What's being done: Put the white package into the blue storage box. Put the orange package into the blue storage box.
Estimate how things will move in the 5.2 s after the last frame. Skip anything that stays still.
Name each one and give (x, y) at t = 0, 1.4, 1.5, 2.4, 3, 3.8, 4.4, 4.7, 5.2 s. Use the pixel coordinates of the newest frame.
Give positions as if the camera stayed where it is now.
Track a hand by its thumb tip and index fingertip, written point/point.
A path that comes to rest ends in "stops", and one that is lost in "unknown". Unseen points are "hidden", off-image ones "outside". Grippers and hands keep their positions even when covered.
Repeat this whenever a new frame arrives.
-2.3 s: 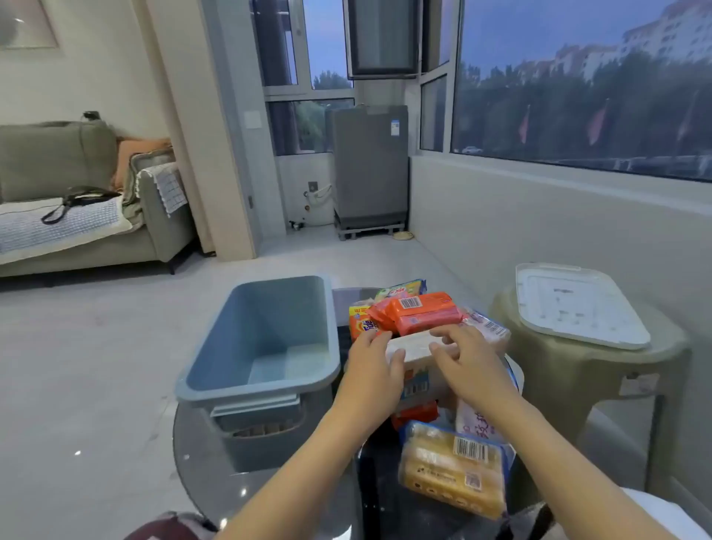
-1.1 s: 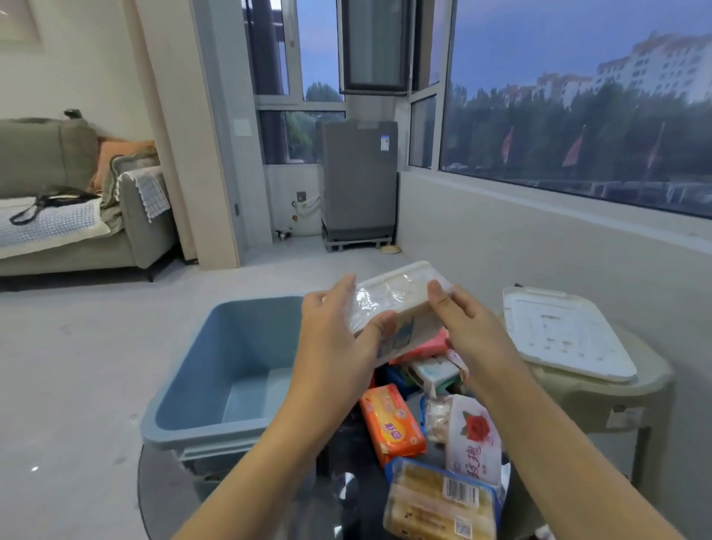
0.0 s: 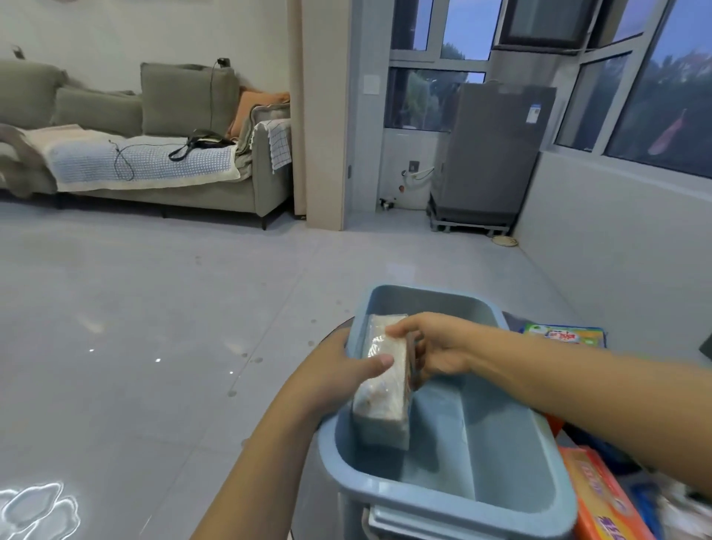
orange soap packages: (601, 495) (601, 495) (601, 495) (601, 495) (587, 509) (629, 495) (675, 398) (657, 395) (699, 410)
left hand: (389, 356)/(383, 333) (371, 341)/(382, 344) (366, 337)/(382, 345) (688, 446)/(701, 423) (608, 492)/(562, 444) (646, 486)/(612, 429) (683, 366)/(677, 361) (667, 371)/(641, 356) outside/(679, 359)
right hand: (388, 339)/(388, 344) (390, 350)/(399, 381) (396, 337)/(402, 364) (683, 441)/(662, 439) (625, 483)/(605, 483) (674, 491)/(657, 460) (679, 414)/(669, 407) (666, 404)/(649, 397) outside

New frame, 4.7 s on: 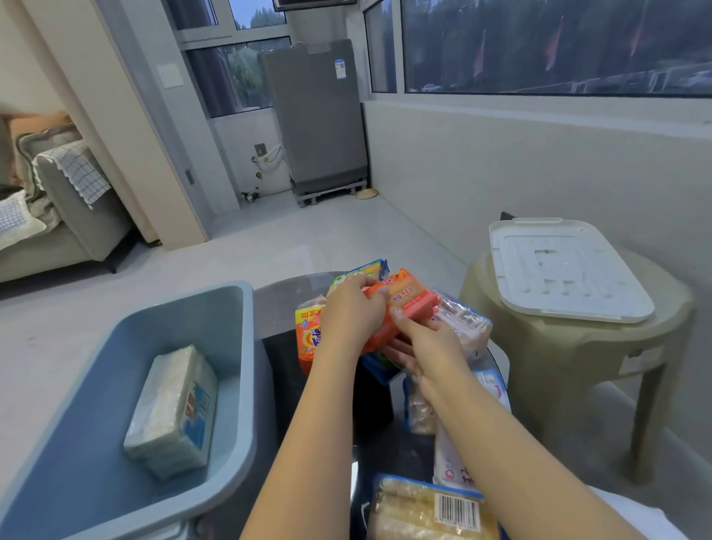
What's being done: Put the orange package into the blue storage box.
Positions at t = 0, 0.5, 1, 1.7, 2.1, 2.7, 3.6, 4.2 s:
orange soap packages: (398, 303) (406, 307) (334, 316) (146, 418) (155, 460) (166, 465) (172, 478) (179, 481)
left hand: (385, 284)/(378, 277) (407, 274)/(384, 272) (321, 276)/(305, 263) (42, 379)/(112, 418) (82, 421)/(72, 395) (102, 463)/(99, 389) (102, 447)/(102, 406) (101, 448)/(101, 404)
right hand: (389, 311)/(389, 308) (410, 296)/(404, 296) (353, 286)/(336, 273) (98, 387)/(112, 404) (110, 428)/(106, 471) (129, 478)/(144, 480) (137, 486)/(152, 502) (141, 479)/(170, 503)

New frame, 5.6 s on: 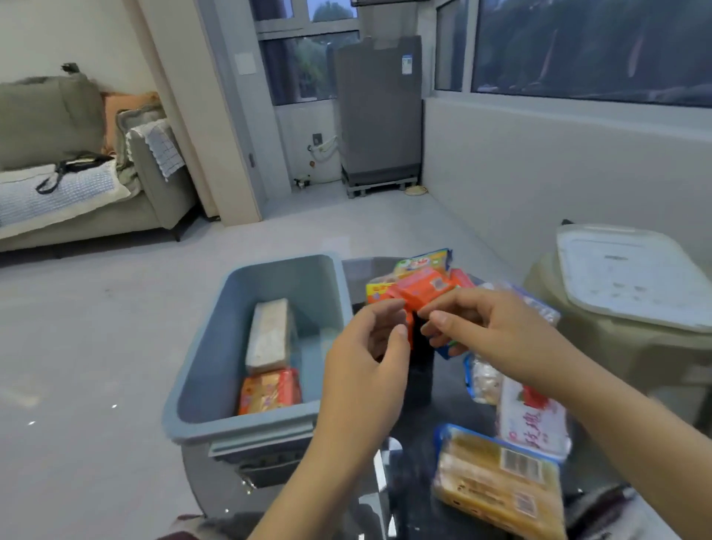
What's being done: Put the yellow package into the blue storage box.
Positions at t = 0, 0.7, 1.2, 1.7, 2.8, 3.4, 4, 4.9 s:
yellow and orange Tide package: (382, 292) (382, 292) (382, 292) (403, 306) (420, 369) (451, 338) (328, 296) (331, 344)
long yellow soap package with barcode: (500, 482) (511, 494) (479, 470) stops
left hand: (403, 325)/(417, 301) (476, 429)/(475, 407) (465, 372)/(451, 358) (430, 313)/(395, 297) (449, 388)/(405, 346) (453, 321)/(437, 296) (329, 276)/(332, 273) (322, 332)/(332, 333)
right hand: (430, 316)/(417, 316) (490, 448)/(481, 426) (483, 384)/(478, 373) (467, 344)/(467, 340) (437, 357)/(436, 348) (466, 296)/(471, 281) (349, 260)/(352, 259) (344, 304)/(350, 271)

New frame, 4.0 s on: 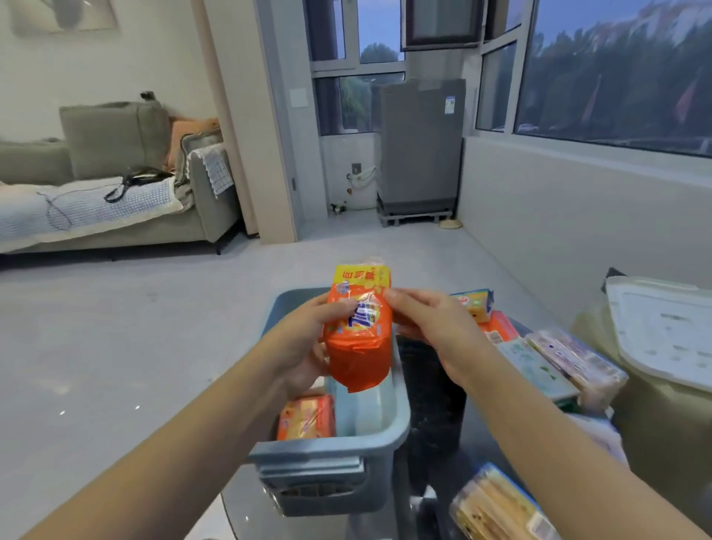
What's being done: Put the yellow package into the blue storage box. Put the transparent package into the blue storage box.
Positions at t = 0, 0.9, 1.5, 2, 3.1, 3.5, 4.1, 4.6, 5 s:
yellow and orange Tide package: (360, 325) (354, 371) (365, 361) stops
transparent soap package with blue-green label: (576, 366) (576, 366) (576, 366) (576, 366) (585, 358) (599, 334) (522, 300) (389, 306) (323, 338)
left hand: (362, 306)/(364, 302) (346, 358)/(355, 360) (362, 297)/(366, 286) (470, 300)/(471, 304) (557, 328)/(554, 335) (576, 295)/(570, 303) (488, 274)/(484, 278) (378, 267)/(376, 276) (323, 295)/(328, 320)
right hand: (382, 292)/(383, 289) (373, 333)/(379, 300) (398, 336)/(394, 314) (493, 329)/(482, 322) (570, 352)/(574, 352) (591, 325)/(590, 322) (531, 293)/(516, 294) (414, 298)/(386, 307) (366, 340)/(366, 315)

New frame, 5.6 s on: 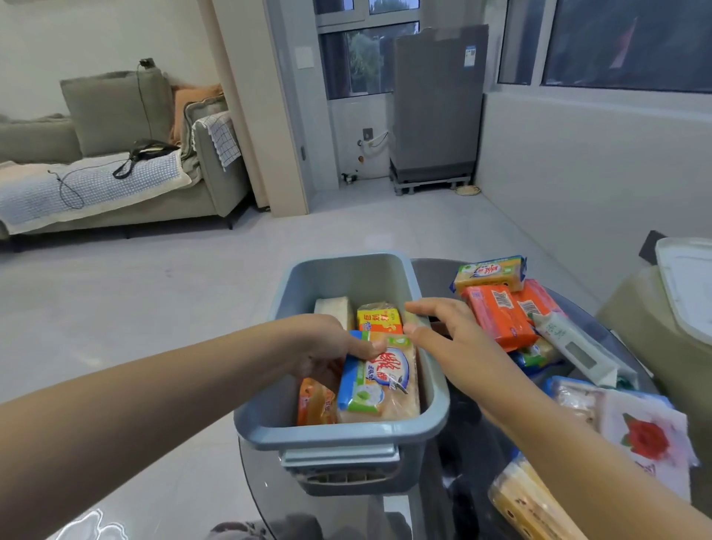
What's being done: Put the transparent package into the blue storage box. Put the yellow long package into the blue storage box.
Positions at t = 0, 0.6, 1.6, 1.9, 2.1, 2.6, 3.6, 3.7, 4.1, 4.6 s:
transparent soap package with blue-green label: (379, 379) (385, 383) (388, 394) (388, 396) (388, 394) stops
long yellow soap package with barcode: (532, 503) (532, 503) (532, 503) (532, 503) (532, 503) (532, 503) (571, 533) (568, 532) (552, 490) (600, 391)
left hand: (387, 348)/(369, 366) (379, 355)/(359, 362) (385, 392)/(376, 378) (386, 391)/(372, 369) (388, 387)/(371, 363) (434, 308)/(439, 312) (546, 456)/(529, 457) (544, 454)/(529, 460) (524, 405)/(524, 424) (578, 308)/(573, 319)
right hand: (408, 318)/(404, 298) (403, 328)/(402, 299) (404, 342)/(401, 306) (405, 345)/(403, 308) (403, 344)/(399, 307) (460, 340)/(454, 342) (566, 493)/(558, 461) (564, 496)/(559, 468) (554, 464)/(547, 448) (602, 368)/(584, 364)

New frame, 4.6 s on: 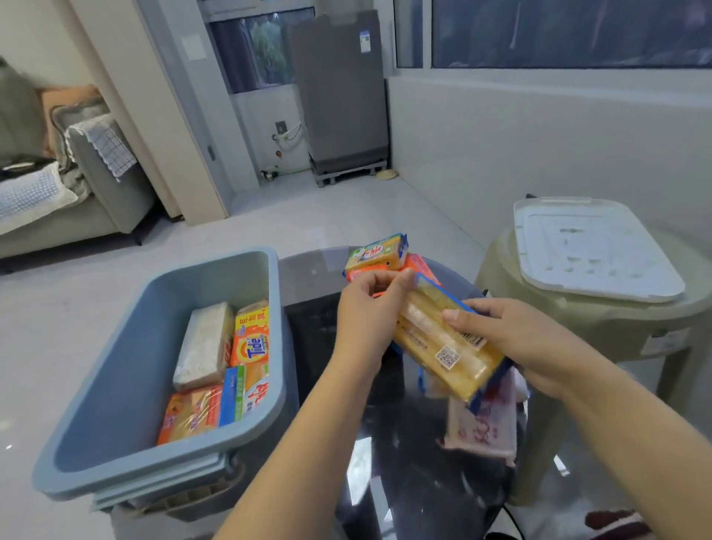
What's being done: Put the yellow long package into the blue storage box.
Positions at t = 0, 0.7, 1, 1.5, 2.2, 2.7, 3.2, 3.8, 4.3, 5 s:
long yellow soap package with barcode: (447, 340) (458, 277) (450, 276) (450, 267) (338, 256) (295, 278) (289, 278) (287, 287) (253, 323) (259, 364)
small yellow soap package with blue-green edges: (376, 254) (382, 245) (379, 246) (382, 226) (221, 231) (248, 311) (251, 367) (236, 381) (233, 402) hidden
left hand: (416, 267)/(413, 279) (394, 245)/(391, 225) (392, 254)/(396, 247) (399, 222)/(391, 215) (231, 185)/(240, 213) (258, 277)/(244, 296) (258, 325)/(259, 329) (259, 356)/(252, 355) (220, 273)/(240, 286) (245, 318)/(257, 326)
right hand: (437, 320)/(431, 318) (465, 250)/(464, 255) (454, 249)/(454, 259) (450, 240)/(451, 253) (334, 234)/(329, 251) (281, 258)/(283, 267) (277, 257)/(277, 268) (276, 264)/(277, 273) (236, 292)/(251, 275) (257, 326)/(259, 276)

